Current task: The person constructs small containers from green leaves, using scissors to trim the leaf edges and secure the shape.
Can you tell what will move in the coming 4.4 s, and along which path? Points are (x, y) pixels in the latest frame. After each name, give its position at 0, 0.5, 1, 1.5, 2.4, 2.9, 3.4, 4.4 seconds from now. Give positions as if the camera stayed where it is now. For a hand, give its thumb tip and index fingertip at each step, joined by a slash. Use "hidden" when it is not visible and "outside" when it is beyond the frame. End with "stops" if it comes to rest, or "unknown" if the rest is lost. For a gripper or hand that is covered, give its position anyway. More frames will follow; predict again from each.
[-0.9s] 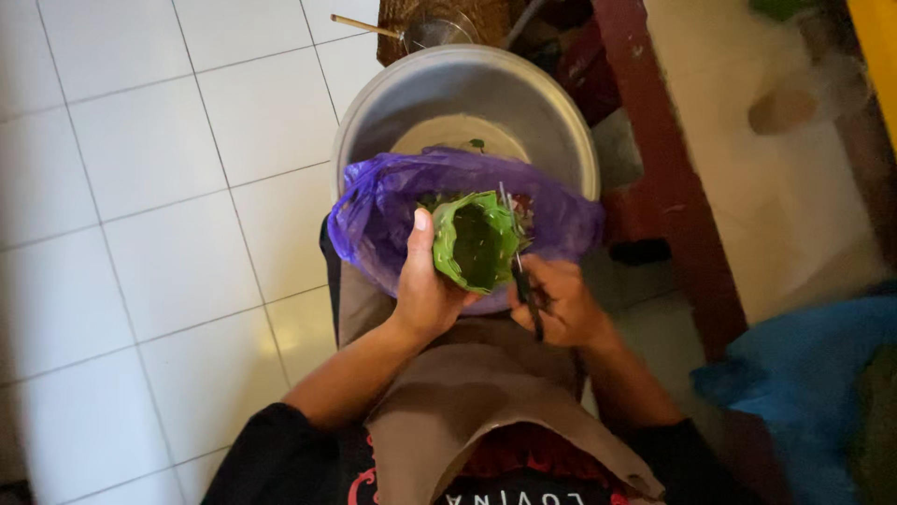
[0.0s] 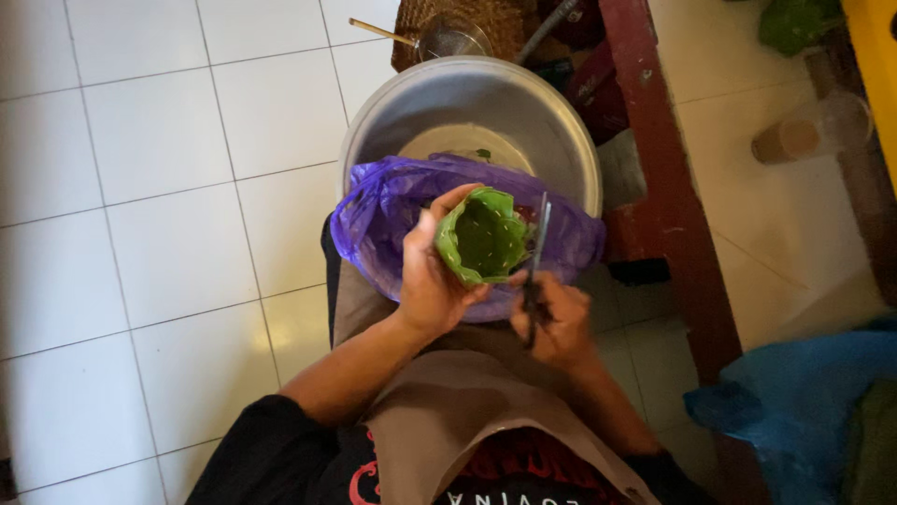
green leaf cup: (482, 236) (486, 270) (489, 270) (481, 270) (483, 254) (479, 244) (480, 241) (472, 320)
black-handled scissors: (534, 275) (564, 286) (556, 285) (556, 284) (530, 280) (524, 270) (518, 265) (744, 295)
left hand: (421, 206)/(476, 189) (450, 224)/(499, 221) (460, 231)/(500, 228) (448, 222)/(496, 230) (452, 201)/(486, 245) (445, 193)/(496, 246) (439, 193)/(498, 236) (460, 282)/(480, 286)
right hand: (514, 301)/(517, 283) (569, 336)/(582, 276) (558, 331)/(579, 283) (560, 329)/(573, 285) (524, 326)/(525, 297) (503, 304)/(511, 270) (493, 290)/(507, 263) (734, 327)/(747, 328)

